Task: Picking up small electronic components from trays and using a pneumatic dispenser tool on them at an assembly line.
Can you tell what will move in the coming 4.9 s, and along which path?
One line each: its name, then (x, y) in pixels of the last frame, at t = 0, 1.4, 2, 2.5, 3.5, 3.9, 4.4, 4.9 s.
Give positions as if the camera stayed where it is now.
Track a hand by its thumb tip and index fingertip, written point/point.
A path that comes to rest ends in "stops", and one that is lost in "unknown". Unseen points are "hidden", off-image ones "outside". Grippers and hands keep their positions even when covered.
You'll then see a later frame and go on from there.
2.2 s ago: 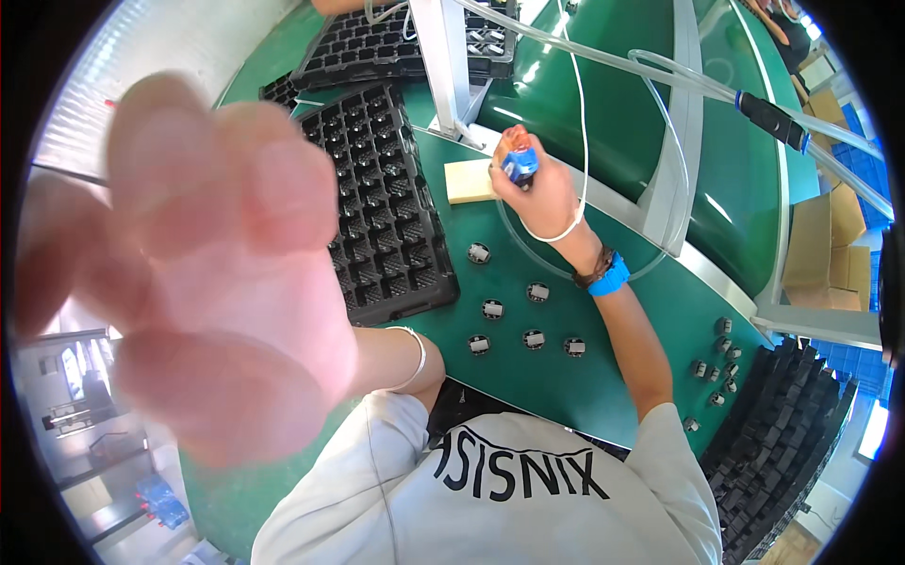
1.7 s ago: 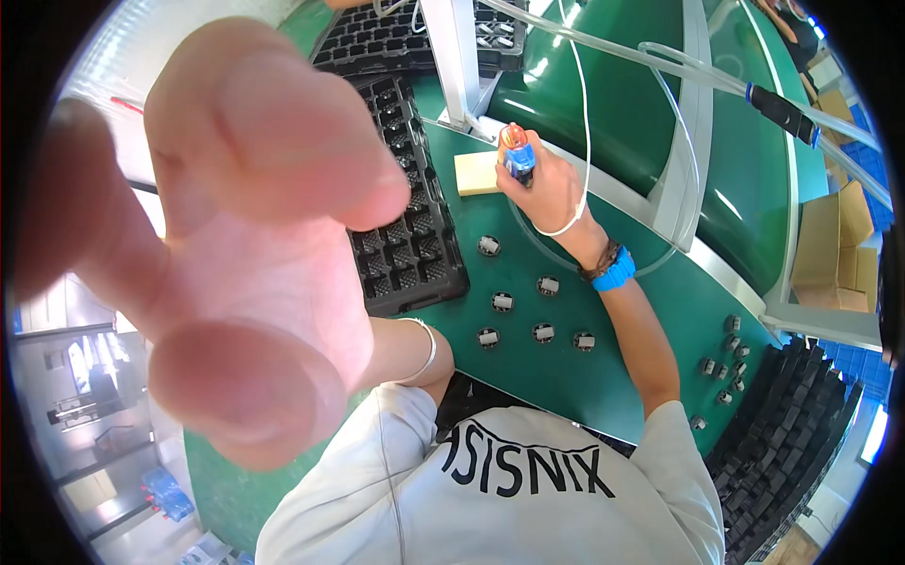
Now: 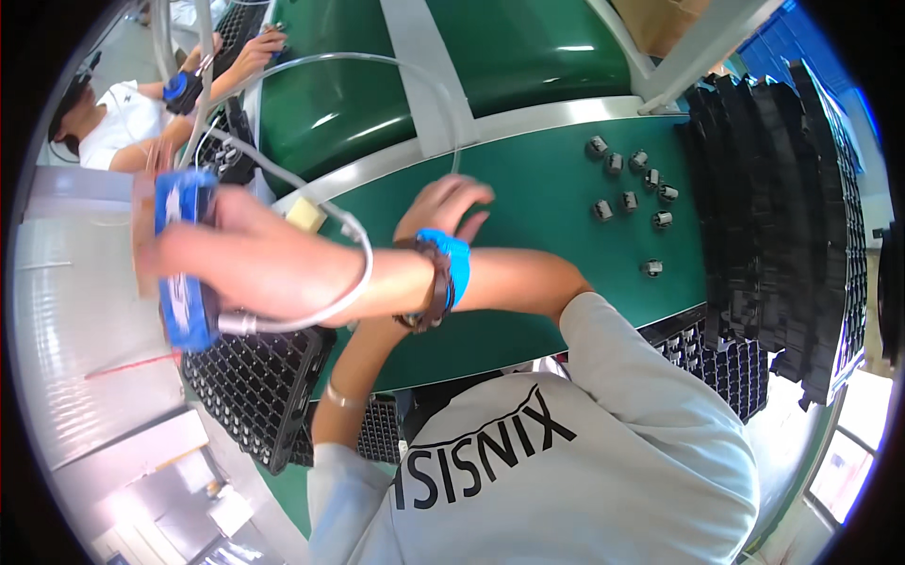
blue and amber handheld tool: (178, 257) (250, 331) (283, 211) (287, 214) (285, 205) (287, 205) (286, 214) (287, 216)
small black and silver component: (597, 147) (330, 344) (312, 214) (327, 207) (325, 197) (327, 195) (326, 207) (328, 209)
left hand: (483, 212)/(486, 191) (292, 383)/(251, 372) (288, 375)/(241, 369) (300, 366)/(274, 356) outside outside (390, 475)/(408, 490) (381, 435)/(375, 449)
right hand: (154, 253)/(155, 277) (229, 330)/(240, 332) (275, 223)/(269, 201) (290, 231)/(282, 210) (290, 229)/(277, 196) (290, 228)/(277, 199) (290, 233)/(281, 210) (289, 234)/(280, 209)

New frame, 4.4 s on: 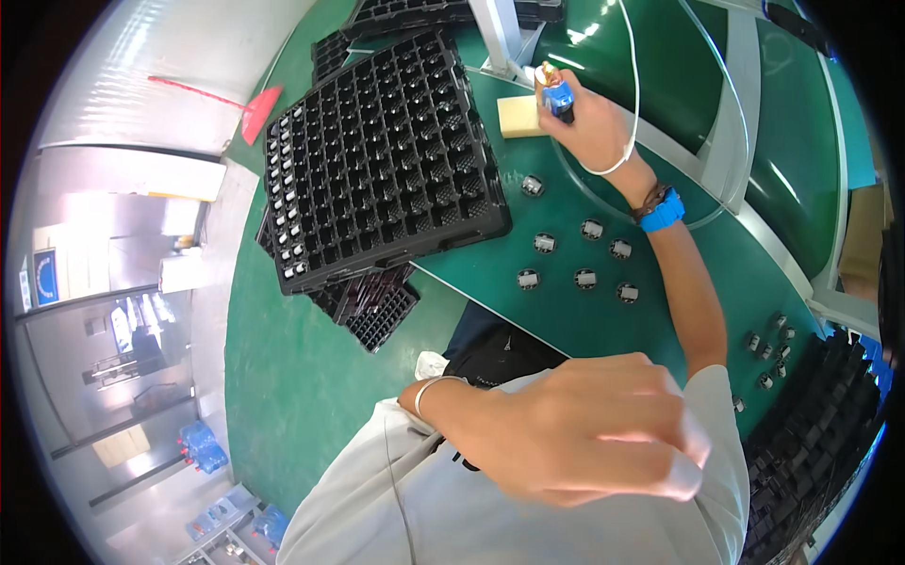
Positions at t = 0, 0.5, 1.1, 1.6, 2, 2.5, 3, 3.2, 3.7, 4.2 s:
blue and amber handheld tool: (557, 92) (558, 95) (554, 89) (655, 32) (625, 7) (672, 105) (587, 206) (588, 213) (591, 229) (613, 119)
small black and silver component: (752, 342) (752, 342) (752, 342) (752, 342) (719, 315) (652, 269) (546, 267) (546, 269) (558, 279) (580, 141)
left hand: (653, 458)/(665, 480) (631, 406)/(641, 423) (618, 396)/(644, 415) (575, 311)/(607, 316) (727, 331)/(740, 324) (652, 285)/(670, 258) (558, 293)/(511, 223) (558, 299)/(502, 234) (572, 304)/(525, 270) (568, 257)/(503, 178)
right hand: (545, 109)/(554, 84) (546, 110)/(556, 83) (548, 95)/(564, 75) (646, 35)/(658, 26) (609, 24)/outside (667, 98)/(648, 81) (595, 188)/(540, 179) (589, 203)/(545, 188) (591, 221)/(546, 201) (605, 116)/(586, 109)

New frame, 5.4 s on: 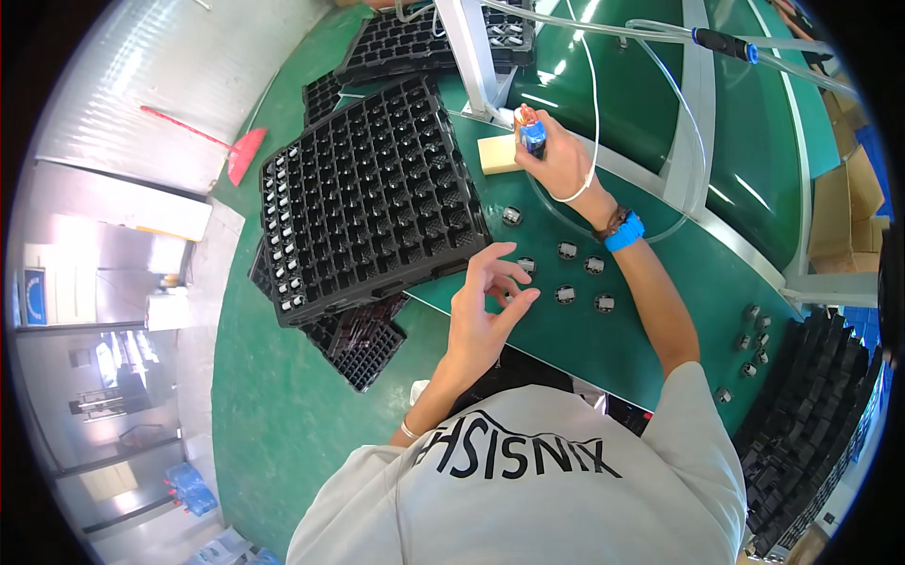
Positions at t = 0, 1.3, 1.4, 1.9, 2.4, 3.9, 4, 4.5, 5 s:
blue and amber handheld tool: (532, 131) (612, 143) (635, 142) (658, 166) (535, 194) (557, 211) (558, 211) (568, 118) (546, 131)
small black and silver component: (537, 151) (539, 225) stops
small black and silver component: (752, 312) hidden hidden (676, 314) (470, 250) (540, 262) (539, 264) (552, 139) (557, 147)
left hand: (530, 294)/(508, 247) (721, 334)/(739, 316) (742, 322)/(761, 308) (686, 326)/(686, 303) (454, 237)/(475, 234) (530, 285)/(517, 253) (531, 284)/(516, 253) (514, 265)/(480, 226) (510, 276)/(498, 251)
right hand: (522, 146)/(530, 121) (602, 161)/(598, 157) (625, 156)/(620, 155) (652, 169)/(625, 142) (536, 198)/(500, 183) (563, 187)/(520, 189) (563, 194)/(523, 194) (563, 117)/(558, 102) (530, 141)/(533, 120)

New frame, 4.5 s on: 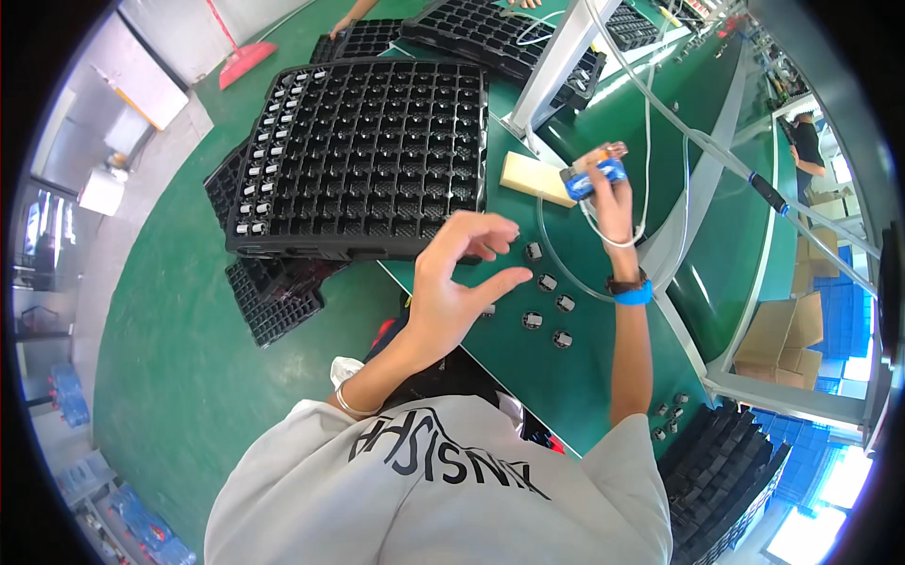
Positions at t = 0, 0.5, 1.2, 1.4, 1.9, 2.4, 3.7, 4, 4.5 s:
blue and amber handheld tool: (594, 171) (566, 171) (562, 170) (559, 169) (556, 168) stops
small black and silver component: (568, 181) (565, 188) (563, 189) (559, 188) (555, 186) stops
left hand: (522, 278)/(511, 230) (505, 286)/(506, 260) (502, 292)/(506, 276) (501, 293)/(506, 277) (513, 308)/(516, 296) (716, 506)/(716, 495) (625, 464)/(652, 444) (623, 466)/(651, 445) (601, 463)/(631, 448)
right hand: (592, 169)/(590, 154) (548, 173)/(559, 158) (545, 173)/(559, 166) (545, 174)/(559, 161) (541, 175)/(558, 162) stops

